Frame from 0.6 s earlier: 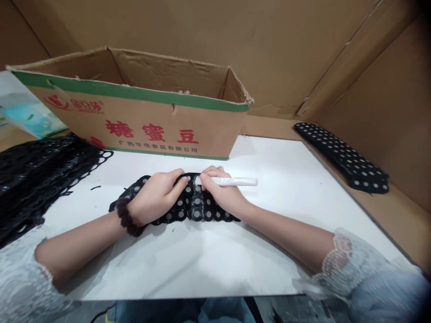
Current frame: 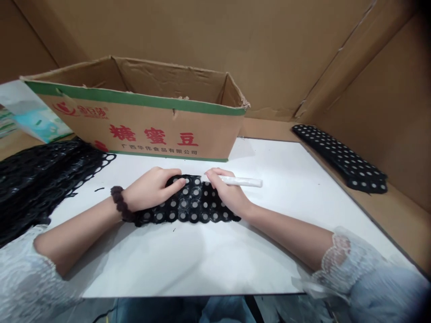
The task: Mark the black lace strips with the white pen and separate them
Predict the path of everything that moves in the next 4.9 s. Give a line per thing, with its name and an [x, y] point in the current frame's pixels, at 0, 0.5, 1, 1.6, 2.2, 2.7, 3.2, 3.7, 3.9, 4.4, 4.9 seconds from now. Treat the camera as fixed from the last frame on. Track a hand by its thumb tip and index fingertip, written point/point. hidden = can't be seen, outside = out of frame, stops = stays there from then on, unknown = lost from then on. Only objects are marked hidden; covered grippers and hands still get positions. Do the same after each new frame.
white pen: [232, 181] [232, 181] [231, 181] [222, 193] [227, 179] [225, 181] [228, 177] [228, 181] [232, 175] [227, 184] [229, 182]
black lace strip: [181, 199] [172, 199] [172, 198] [170, 199] stops
left hand: [185, 181]/[174, 188] [172, 173]/[159, 177] [181, 178]/[183, 174] [191, 189]/[189, 193] [189, 184]/[187, 192] [190, 187]/[187, 192] [190, 181]/[190, 187] [194, 185]/[188, 192] [189, 183]/[185, 190] stops
right hand: [209, 171]/[210, 187] [210, 173]/[210, 187] [210, 176]/[205, 185] [199, 181]/[204, 193] [207, 179]/[210, 195] [202, 178]/[207, 195] [207, 174]/[206, 186] [203, 173]/[206, 192] [208, 169]/[209, 187] [203, 175]/[207, 191] [204, 175]/[207, 189]

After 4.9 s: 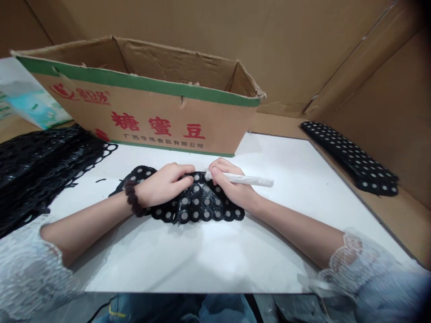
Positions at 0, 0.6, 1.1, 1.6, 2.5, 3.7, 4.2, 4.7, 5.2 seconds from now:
white pen: [239, 179] [231, 188] [242, 174] [240, 176] [228, 187] [228, 184] [232, 184] [235, 178] [233, 178]
left hand: [192, 177]/[188, 186] [198, 183]/[193, 189] [192, 172]/[186, 169] [180, 165]/[158, 169] [199, 185]/[192, 186] [200, 180]/[194, 186] [199, 177]/[194, 183] [201, 175]/[197, 184] [200, 177]/[194, 180]
right hand: [213, 170]/[215, 185] [204, 178]/[209, 187] [217, 165]/[222, 181] [214, 170]/[221, 187] [202, 182]/[209, 190] [203, 179]/[212, 190] [205, 180]/[210, 194] [208, 173]/[208, 191] [207, 175]/[208, 192]

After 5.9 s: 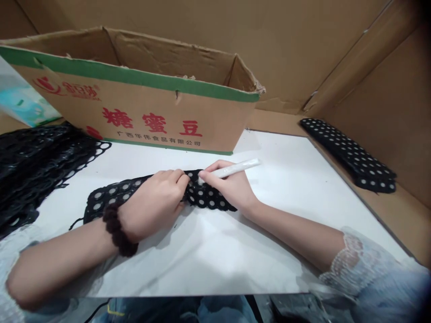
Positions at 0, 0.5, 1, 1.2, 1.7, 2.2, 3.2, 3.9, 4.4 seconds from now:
white pen: [230, 170] [228, 176] [229, 173] [230, 171] [229, 172] [228, 171] [213, 168] stops
black lace strip: [162, 194] [161, 192] [164, 190] [165, 191] [164, 191] [163, 190] [151, 186] stops
left hand: [177, 195]/[188, 185] [178, 188]/[187, 183] [178, 184]/[183, 187] [180, 182]/[182, 187] [181, 182]/[181, 187] [178, 186]/[184, 190] [172, 183]/[174, 190] [173, 183]/[181, 180] [177, 196]/[177, 194]
right hand: [204, 172]/[207, 176] [207, 176]/[214, 180] [208, 172]/[216, 180] [210, 169]/[217, 179] [209, 169]/[216, 178] [208, 170]/[213, 176] [196, 173]/[200, 179] [195, 174]/[198, 179] [200, 176]/[207, 174]

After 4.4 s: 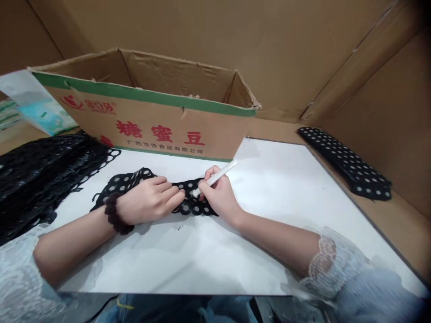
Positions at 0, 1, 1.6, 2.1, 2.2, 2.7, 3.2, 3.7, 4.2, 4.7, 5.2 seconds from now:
white pen: [215, 178] [213, 177] [217, 181] [217, 181] [216, 181] [215, 182] [213, 183] [226, 181] [220, 181] stops
left hand: [180, 200]/[181, 199] [188, 198]/[177, 198] [183, 209]/[185, 201] [184, 208]/[181, 206] [184, 207]/[181, 205] [184, 206]/[182, 205] [187, 198]/[178, 201] [187, 214]/[186, 206] [191, 206]/[182, 211] [194, 206]/[187, 209] [195, 204]/[185, 210]
right hand: [202, 183]/[208, 181] [198, 189]/[202, 187] [202, 186]/[208, 185] [203, 189]/[208, 186] [202, 188]/[208, 186] [201, 189]/[207, 188] [197, 195]/[203, 192] [210, 185]/[215, 186] [209, 191]/[213, 187] stops

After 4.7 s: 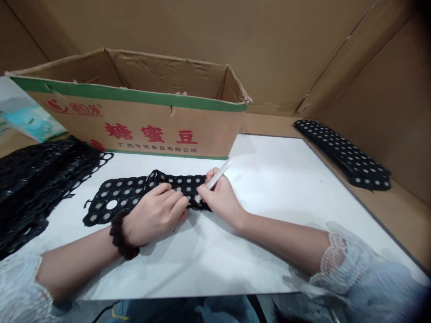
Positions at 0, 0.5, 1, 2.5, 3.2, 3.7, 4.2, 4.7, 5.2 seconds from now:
left hand: [189, 206]/[182, 210] [189, 204]/[180, 211] [187, 204]/[180, 209] [185, 199]/[192, 188] [181, 202]/[183, 200] [182, 199]/[182, 197] [181, 200]/[183, 199] [174, 201]/[182, 198] [182, 196]/[179, 199]
right hand: [204, 189]/[209, 183] [202, 190]/[206, 185] [203, 188]/[210, 182] [200, 192]/[204, 189] [203, 184]/[208, 183] [202, 182]/[208, 182] [204, 177]/[210, 178] [200, 183]/[206, 182] [197, 188]/[201, 187]

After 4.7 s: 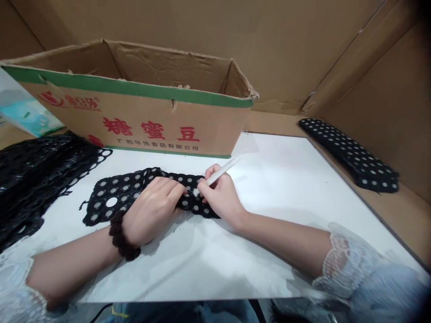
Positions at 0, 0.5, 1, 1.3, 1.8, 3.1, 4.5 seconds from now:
white pen: [217, 176] [211, 176] [212, 178] [214, 176] [212, 178] [213, 188] [211, 194]
black lace strip: [153, 192] [150, 193] [151, 193] [153, 195] [150, 194] [146, 193] [142, 192]
left hand: [175, 200]/[183, 198] [182, 196]/[180, 199] [178, 198]/[180, 197] [188, 212]/[180, 202] [175, 202]/[172, 206] [182, 180]/[177, 182] [181, 193]/[175, 195]
right hand: [202, 182]/[208, 181] [198, 188]/[203, 186] [199, 187]/[203, 187] [198, 184]/[204, 186] [197, 186]/[203, 188] [194, 187]/[199, 189] [188, 192]/[192, 197]

